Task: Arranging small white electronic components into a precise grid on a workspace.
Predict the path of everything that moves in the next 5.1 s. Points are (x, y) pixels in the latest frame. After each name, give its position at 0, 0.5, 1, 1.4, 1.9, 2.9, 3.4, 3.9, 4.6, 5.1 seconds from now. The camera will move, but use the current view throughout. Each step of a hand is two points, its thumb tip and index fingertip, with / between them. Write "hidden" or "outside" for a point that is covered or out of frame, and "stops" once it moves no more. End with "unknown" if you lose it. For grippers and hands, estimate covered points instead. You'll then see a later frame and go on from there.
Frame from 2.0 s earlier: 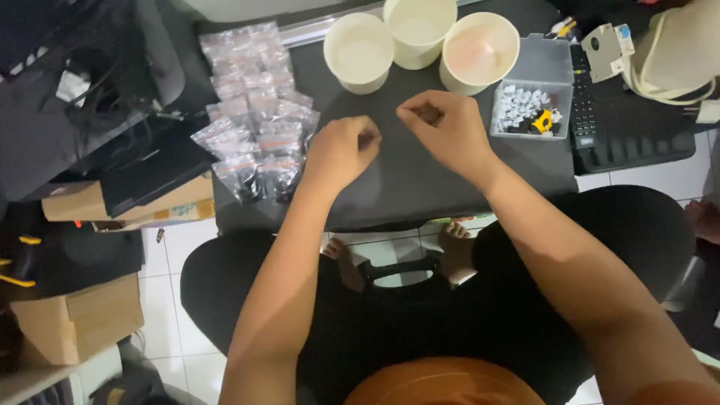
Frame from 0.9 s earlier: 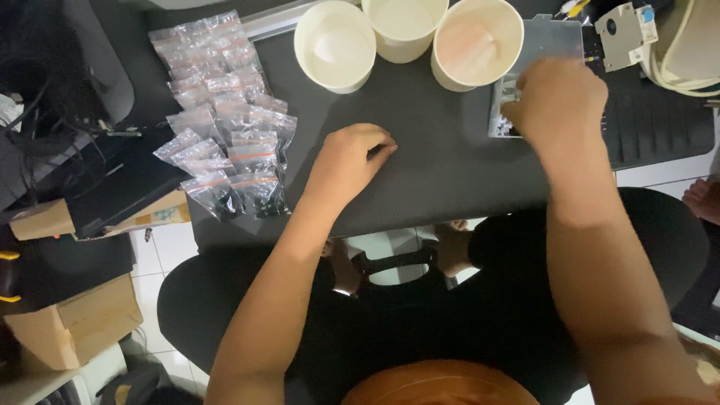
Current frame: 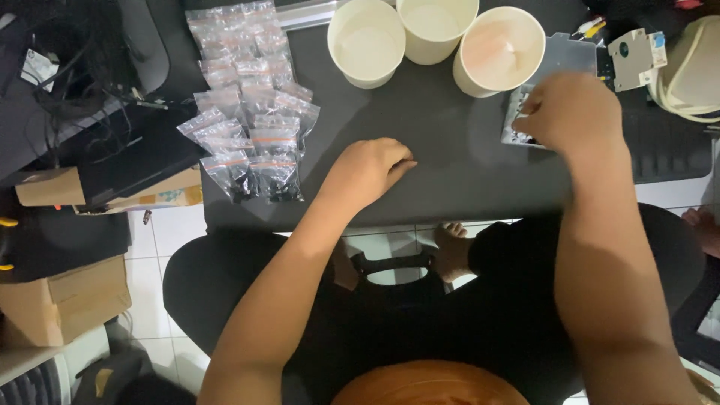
small white electronic component: hidden (461, 134) (415, 140) (406, 127) (365, 119) (360, 117) stops
small white electronic component: hidden hidden (419, 141) (414, 138) (405, 135) (377, 117) (377, 113) (371, 115) stops
left hand: (411, 162)/(402, 167) (412, 161)/(411, 151) (412, 142)/(413, 136) (400, 128)/(400, 126) (360, 121)/(360, 121) (359, 123)/(357, 117) stops
right hand: (522, 125)/(528, 116) (465, 142)/(469, 139) (423, 150)/(419, 139) (418, 146)/(412, 123) (408, 142)/(404, 134) (383, 123)/(379, 116) (385, 118)/(381, 111) (379, 118)/(377, 114) stops

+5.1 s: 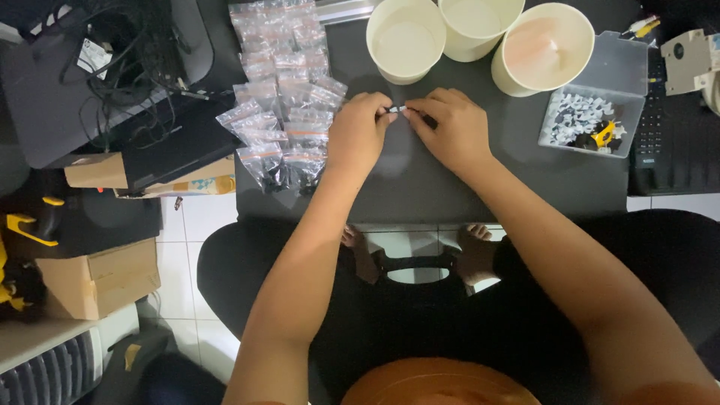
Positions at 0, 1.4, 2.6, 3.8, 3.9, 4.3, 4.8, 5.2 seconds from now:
left hand: (387, 118)/(391, 107) (388, 112)/(392, 109) (392, 111)/(393, 107) (427, 120)/(424, 123) (438, 134)/(434, 136) (442, 149)/(437, 146) (441, 157)/(440, 142) (446, 147)/(447, 123)
right hand: (412, 111)/(411, 105) (410, 113)/(411, 106) (412, 112)/(412, 106) (496, 144)/(493, 136) (534, 147)/(535, 144) (591, 128)/(569, 125) (566, 124)/(564, 132) (480, 137)/(477, 135)

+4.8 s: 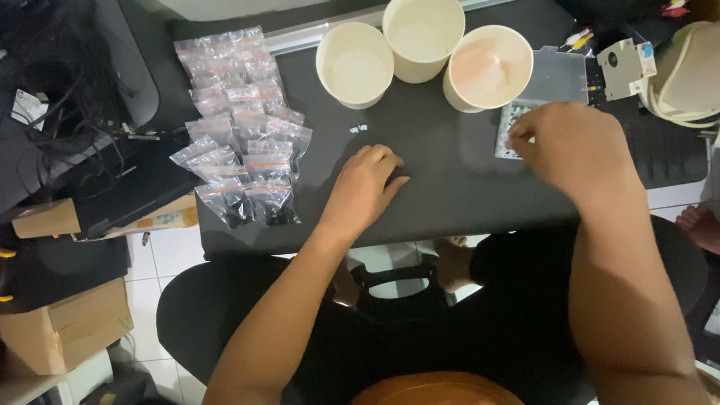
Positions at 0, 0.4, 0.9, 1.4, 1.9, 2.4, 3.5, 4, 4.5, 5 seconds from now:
small white electronic component: hidden (427, 155) (413, 161) (390, 146) (388, 144) (380, 141) (366, 113) (368, 118) (367, 120) (377, 126)
left hand: (404, 179)/(401, 165) (406, 171)/(404, 148) (412, 168)/(413, 155) (383, 147)/(387, 141) (385, 147)/(387, 143) (377, 145)/(379, 142) (365, 159)/(351, 159) (363, 160)/(342, 134) (384, 174)/(340, 127) (387, 180)/(339, 124)
right hand: (517, 140)/(517, 147) (437, 160)/(435, 157) (422, 164)/(418, 171) (397, 159)/(395, 146) (396, 152)/(389, 137) (388, 143)/(384, 137) (379, 126)/(382, 120) (377, 123)/(377, 118) (375, 128)/(374, 118) (378, 128)/(385, 122)

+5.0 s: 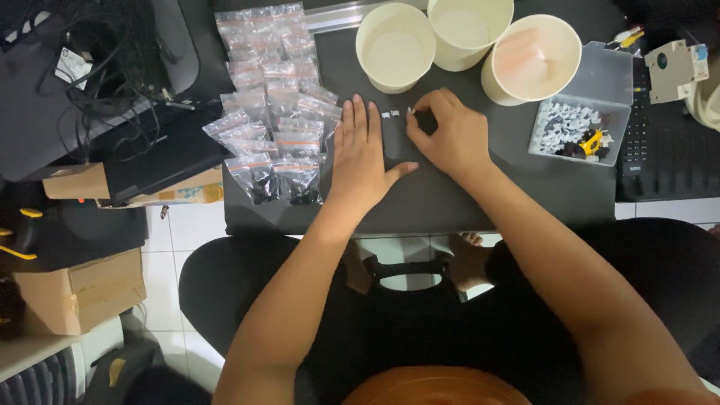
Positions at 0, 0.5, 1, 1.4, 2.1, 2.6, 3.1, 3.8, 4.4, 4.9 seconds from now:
left hand: (415, 167)/(372, 107) (417, 165)/(373, 109) (428, 187)/(372, 106) (427, 188)/(373, 107) (428, 189)/(374, 106) (429, 181)/(373, 102) (428, 189)/(375, 105) (428, 187)/(374, 107) (428, 180)/(373, 103) (428, 181)/(374, 103)
right hand: (411, 114)/(419, 108) (421, 106)/(416, 98) (415, 113)/(417, 110) (419, 109)/(416, 106) (411, 112)/(407, 108) (404, 118)/(405, 106) (415, 113)/(415, 110) (419, 107)/(412, 104) stops

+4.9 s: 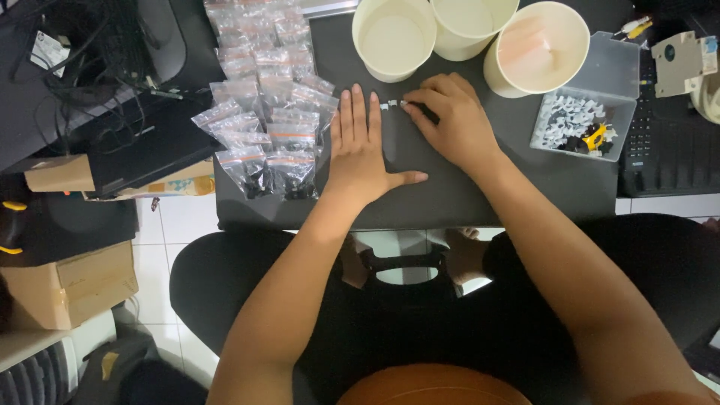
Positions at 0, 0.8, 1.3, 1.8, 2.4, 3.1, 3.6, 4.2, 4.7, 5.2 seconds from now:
small white electronic component: hidden hidden hidden hidden hidden (511, 157) (433, 124) (416, 99) stops
small white electronic component: hidden hidden hidden hidden hidden (460, 134) (393, 130) hidden hidden hidden
left hand: (427, 176)/(371, 94) (422, 183)/(367, 101) (431, 176)/(399, 162) (535, 133)/(526, 148) (576, 131)/(558, 137) (453, 133)/(465, 128) (388, 134)/(390, 128) (374, 140)/(384, 146) (371, 137)/(382, 137) (370, 134)/(377, 138)
right hand: (406, 106)/(406, 96) (410, 107)/(408, 95) (533, 142)/(525, 142) (582, 126)/(575, 129) (619, 95)/(617, 106) (518, 177)/(506, 156) (439, 134)/(436, 125) (415, 104)/(419, 91) stops

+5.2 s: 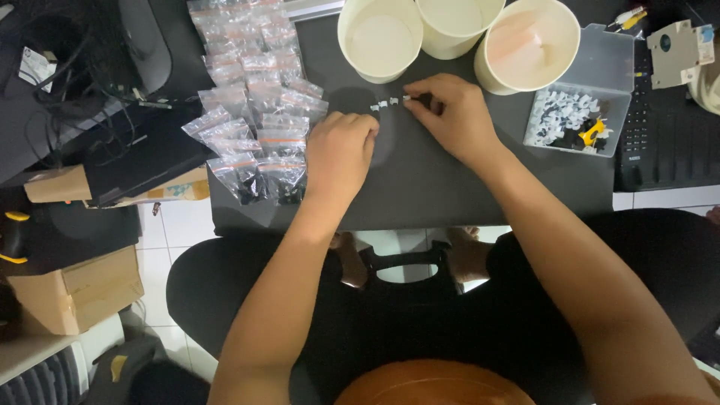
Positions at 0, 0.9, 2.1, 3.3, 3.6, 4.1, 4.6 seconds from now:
small white electronic component: hidden (395, 125) (412, 118) (416, 94) stops
left hand: (363, 135)/(370, 139) (393, 128)/(396, 122) (379, 137)/(383, 134) (384, 141)/(371, 131) (402, 154)/(391, 150) (577, 130)/(549, 144) (529, 121)/(545, 122)
right hand: (408, 102)/(405, 89) (410, 128)/(408, 110) (418, 121)/(419, 116) (422, 109)/(424, 88) (456, 135)/(456, 124) (579, 119)/(587, 94) (573, 115)/(590, 126)

